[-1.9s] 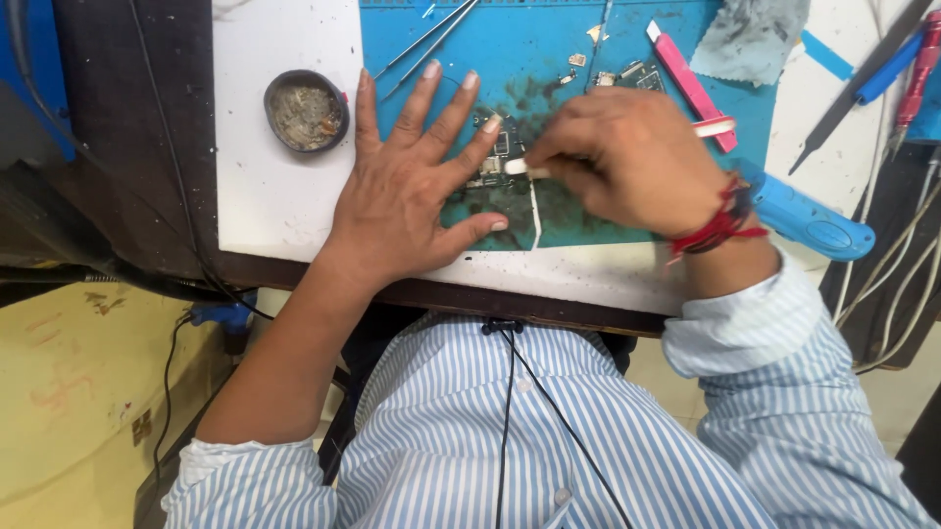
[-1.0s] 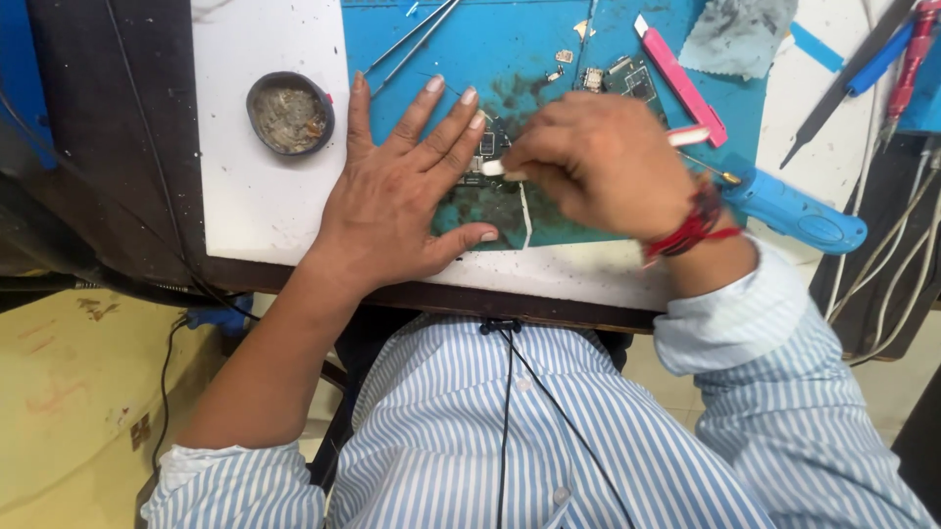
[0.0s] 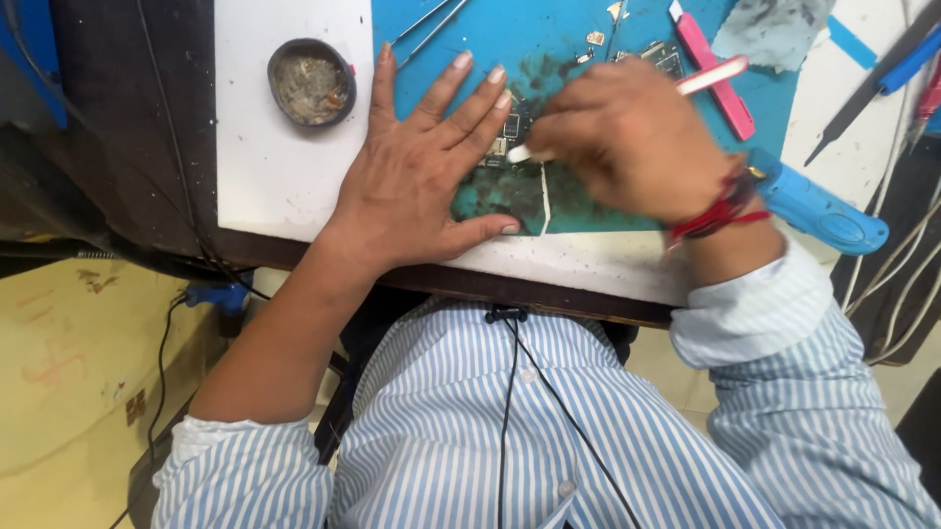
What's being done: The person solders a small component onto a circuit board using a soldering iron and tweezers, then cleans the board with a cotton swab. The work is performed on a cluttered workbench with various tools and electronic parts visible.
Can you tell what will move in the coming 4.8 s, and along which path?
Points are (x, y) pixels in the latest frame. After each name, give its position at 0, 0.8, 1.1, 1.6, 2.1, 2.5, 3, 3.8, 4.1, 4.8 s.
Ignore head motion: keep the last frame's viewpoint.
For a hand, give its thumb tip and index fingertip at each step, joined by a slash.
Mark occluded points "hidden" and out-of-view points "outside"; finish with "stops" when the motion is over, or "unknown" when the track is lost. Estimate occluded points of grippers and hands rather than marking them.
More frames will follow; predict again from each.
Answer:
white and red toothbrush: (628, 110) (600, 124) (600, 132) (611, 147) (641, 146) (616, 144) (628, 149) (650, 159) (644, 150) (620, 176)
left hand: (516, 230)/(497, 98) (518, 235)/(506, 98) (519, 233)/(508, 94) (515, 232)/(504, 99) (519, 236)/(507, 100) (519, 233)/(504, 99) (516, 236)/(504, 101) (520, 235)/(507, 100) (519, 227)/(491, 103) (501, 228)/(471, 161)
right hand: (565, 156)/(533, 146) (541, 182)/(511, 172) (534, 180)/(511, 167) (537, 171)/(524, 165) (548, 164)/(543, 153) (538, 162)/(531, 152) (552, 176)/(534, 167) (563, 169)/(563, 155) (560, 148)/(565, 136) (540, 187)/(534, 177)

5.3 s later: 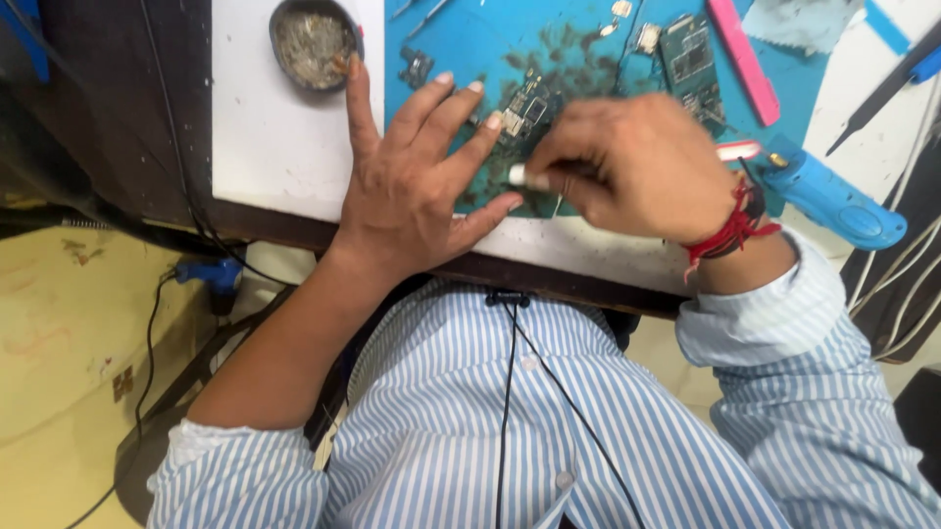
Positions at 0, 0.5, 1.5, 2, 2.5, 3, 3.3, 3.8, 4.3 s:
white and red toothbrush: (635, 162) (651, 139) (652, 138) (622, 149) (618, 146) (653, 141) (648, 138) (648, 134) (678, 126)
left hand: (512, 205)/(485, 133) (476, 166)/(425, 93) (492, 177)/(483, 122) (495, 179)/(486, 125) (486, 172)/(473, 135) (478, 172)/(480, 145) (472, 174)/(477, 150) (468, 177)/(479, 156) (488, 177)/(482, 148)
right hand: (549, 175)/(544, 164) (568, 136)/(578, 127) (558, 145)/(557, 134) (545, 151)/(544, 140) (537, 143)/(542, 137) (556, 144)/(558, 133) (554, 142)/(555, 133) (557, 144)/(558, 136) (601, 114)/(615, 107)

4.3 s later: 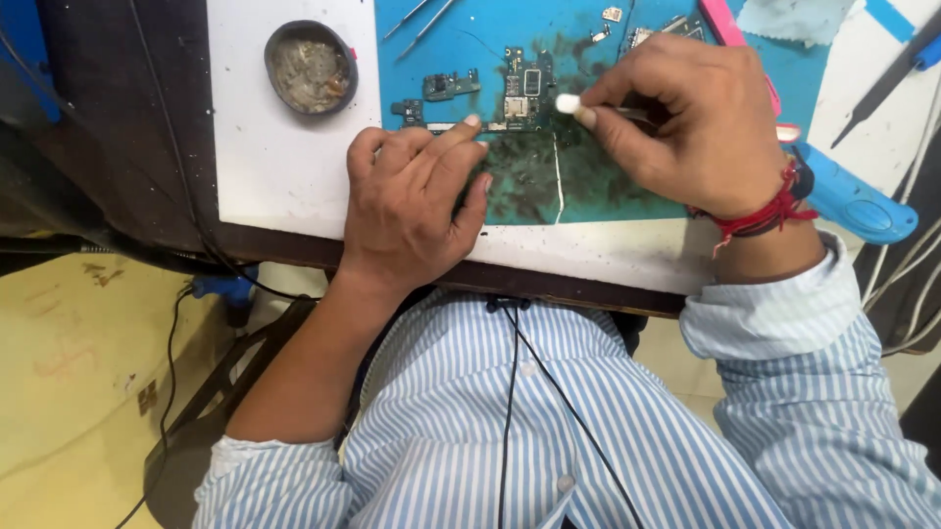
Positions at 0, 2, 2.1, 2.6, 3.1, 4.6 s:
white and red toothbrush: (678, 119) (716, 71) stops
stained light blue cloth: (794, 16) hidden (801, 83) (546, 125) (549, 130) (585, 130)
left hand: (483, 178)/(475, 149) (518, 176)/(507, 135) (518, 174)/(508, 135) (512, 167)/(513, 118) (518, 172)/(516, 119) (523, 175)/(519, 123)

